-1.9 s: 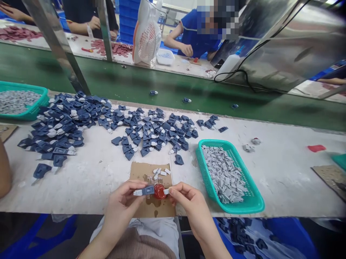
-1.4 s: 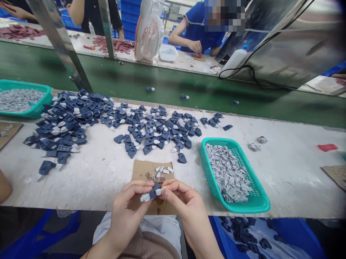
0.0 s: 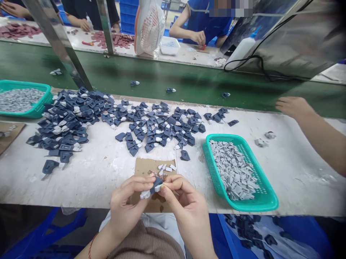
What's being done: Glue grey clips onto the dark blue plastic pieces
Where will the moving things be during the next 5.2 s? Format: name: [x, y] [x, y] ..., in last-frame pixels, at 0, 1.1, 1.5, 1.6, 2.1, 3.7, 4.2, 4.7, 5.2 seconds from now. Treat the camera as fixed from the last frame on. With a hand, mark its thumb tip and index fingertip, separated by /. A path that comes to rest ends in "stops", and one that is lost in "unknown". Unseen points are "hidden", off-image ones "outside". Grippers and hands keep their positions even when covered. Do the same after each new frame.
dark blue plastic piece: [154, 188] [149, 180] [148, 176] [149, 176] [146, 170] hidden hidden hidden hidden
grey clip: [158, 188] [153, 184] [152, 180] [153, 179] [150, 174] hidden hidden hidden hidden
dark blue plastic piece: [135, 83] [135, 83] [135, 83] [135, 83] [135, 83] [132, 82] [137, 94] [139, 98] [136, 170]
left hand: [150, 190]/[153, 188] [149, 183]/[147, 170] [148, 179]/[146, 167] [148, 179]/[146, 167] [148, 171]/[147, 161] [133, 84]/[132, 80] [141, 99]/[139, 102] [141, 102]/[137, 105] [136, 164]/[137, 164]
right hand: [160, 183]/[163, 194] [158, 180]/[153, 173] [160, 175]/[150, 168] [159, 176]/[151, 168] [156, 171]/[149, 165] unknown

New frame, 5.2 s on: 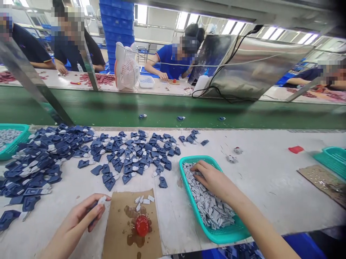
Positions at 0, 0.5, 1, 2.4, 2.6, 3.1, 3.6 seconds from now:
dark blue plastic piece: [96, 212] [96, 219] [95, 254] [96, 248] [86, 254] [83, 257] [85, 254]
grey clip: hidden [195, 172] [136, 235] [128, 237] [123, 237] [119, 239] [118, 238]
left hand: [104, 201]/[109, 199] [113, 210]/[108, 226] [139, 232]/[138, 242] [121, 242]/[122, 228] [120, 243]/[120, 231] [117, 245]/[118, 235] [117, 243]/[115, 232]
right hand: [195, 173]/[191, 173] [195, 173]/[196, 175] [141, 242]/[134, 246] [131, 230]/[134, 238] [125, 230]/[130, 238] [121, 231]/[126, 243] [118, 232]/[122, 224]

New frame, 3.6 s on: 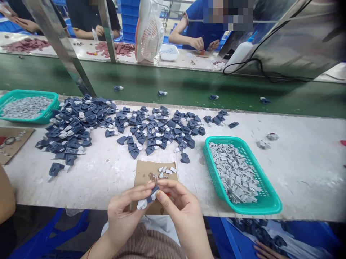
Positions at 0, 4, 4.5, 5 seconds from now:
dark blue plastic piece: [118, 88] [118, 88] [118, 88] [153, 83]
left hand: [151, 200]/[153, 191] [116, 87]/[112, 84] [134, 109]/[130, 110] [142, 93]/[142, 87]

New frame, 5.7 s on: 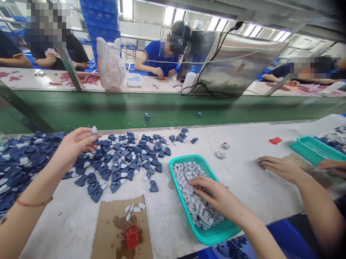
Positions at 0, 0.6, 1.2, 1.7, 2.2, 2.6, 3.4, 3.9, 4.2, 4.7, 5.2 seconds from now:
dark blue plastic piece: [95, 135] [84, 258] [64, 257] [102, 119] hidden hidden outside outside outside outside outside
dark blue plastic piece: [147, 116] [147, 116] [147, 116] [147, 116] [105, 121] hidden hidden hidden hidden hidden hidden
grey clip: hidden hidden hidden hidden [185, 184] [172, 199] [127, 239] outside outside outside outside
left hand: [101, 135]/[96, 134] [112, 228]/[114, 233] [92, 227]/[98, 221] [113, 119]/[111, 121] [109, 126]/[107, 126] [84, 135]/[90, 133] [95, 251]/[97, 243] outside outside outside/[95, 250] outside/[93, 244]
right hand: [194, 187]/[188, 187] [192, 185]/[189, 183] [187, 181]/[186, 183] [188, 176]/[182, 170] [185, 184]/[183, 184] [173, 202]/[176, 200] [125, 236]/[135, 238] outside outside outside outside/[92, 258]

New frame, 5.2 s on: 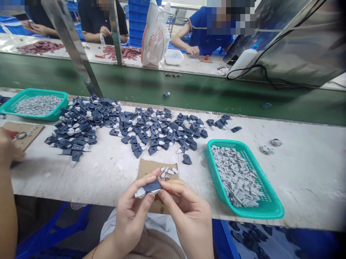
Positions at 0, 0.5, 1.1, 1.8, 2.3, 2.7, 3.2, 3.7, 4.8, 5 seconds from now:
dark blue plastic piece: [150, 188] [153, 182] [157, 177] hidden hidden hidden hidden hidden hidden hidden
grey clip: [155, 192] [158, 187] [163, 181] hidden hidden hidden hidden hidden hidden hidden
dark blue plastic piece: [166, 94] [166, 94] [166, 94] [166, 94] [177, 71] [208, 53] [154, 138] [146, 182] [154, 192] [154, 193]
grey clip: hidden hidden hidden hidden hidden hidden [212, 170] [173, 191] [160, 191] [158, 192]
left hand: [152, 192]/[157, 178] [154, 188]/[161, 174] [158, 179]/[164, 169] [133, 90]/[130, 92] [141, 89]/[139, 87] [145, 85]/[140, 84] [155, 141]/[150, 136] [146, 183]/[146, 180] [152, 196]/[151, 194] [151, 195]/[151, 194]
right hand: [159, 190]/[158, 186] [165, 186]/[159, 185] [168, 178]/[163, 181] [240, 166]/[231, 164] [232, 160]/[224, 159] [230, 159]/[221, 161] [214, 170]/[214, 171] [173, 188]/[183, 188] [162, 188]/[175, 189] [159, 188]/[173, 190]

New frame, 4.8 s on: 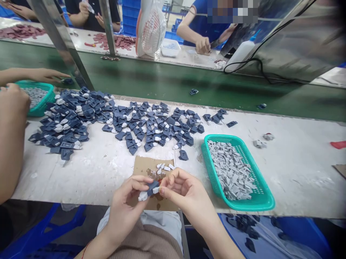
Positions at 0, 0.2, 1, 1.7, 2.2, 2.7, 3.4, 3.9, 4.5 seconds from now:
dark blue plastic piece: [150, 189] [150, 190] [147, 183] [148, 177] [153, 174] [156, 89] hidden hidden hidden
grey clip: [156, 190] [154, 190] [152, 187] [153, 182] [157, 179] hidden hidden hidden hidden
dark blue plastic piece: [194, 91] [194, 91] [194, 91] [194, 91] [194, 91] [194, 91] [157, 77] [159, 73] [148, 174]
grey clip: hidden hidden hidden hidden hidden hidden hidden [223, 150] [170, 186]
left hand: [148, 194]/[147, 192] [147, 193]/[147, 193] [148, 187]/[152, 181] [149, 179]/[152, 170] [152, 177]/[156, 168] [144, 100]/[140, 98] [146, 82]/[143, 80] [148, 85]/[144, 85] [146, 176]/[144, 172]
right hand: [158, 186]/[171, 187] [155, 187]/[169, 187] [156, 184]/[153, 178] [158, 182]/[152, 178] [162, 175]/[158, 177] [234, 166]/[223, 164] [224, 153]/[219, 157] [226, 150]/[224, 153] [170, 181]/[175, 190]

